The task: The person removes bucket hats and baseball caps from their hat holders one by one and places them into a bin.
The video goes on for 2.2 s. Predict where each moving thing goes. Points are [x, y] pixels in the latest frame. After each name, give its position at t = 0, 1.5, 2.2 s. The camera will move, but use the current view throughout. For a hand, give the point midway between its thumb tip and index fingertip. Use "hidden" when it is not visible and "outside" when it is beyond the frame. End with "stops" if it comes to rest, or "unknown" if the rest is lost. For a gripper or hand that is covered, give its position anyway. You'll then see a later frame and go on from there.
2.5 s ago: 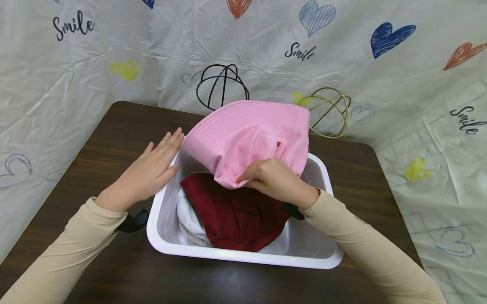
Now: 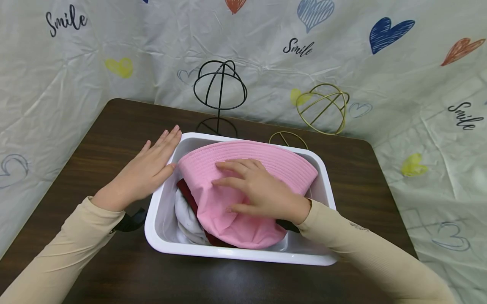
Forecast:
pink bucket hat: [243, 194] [241, 202] [239, 204]
right hand: [225, 199] [250, 205] [252, 212]

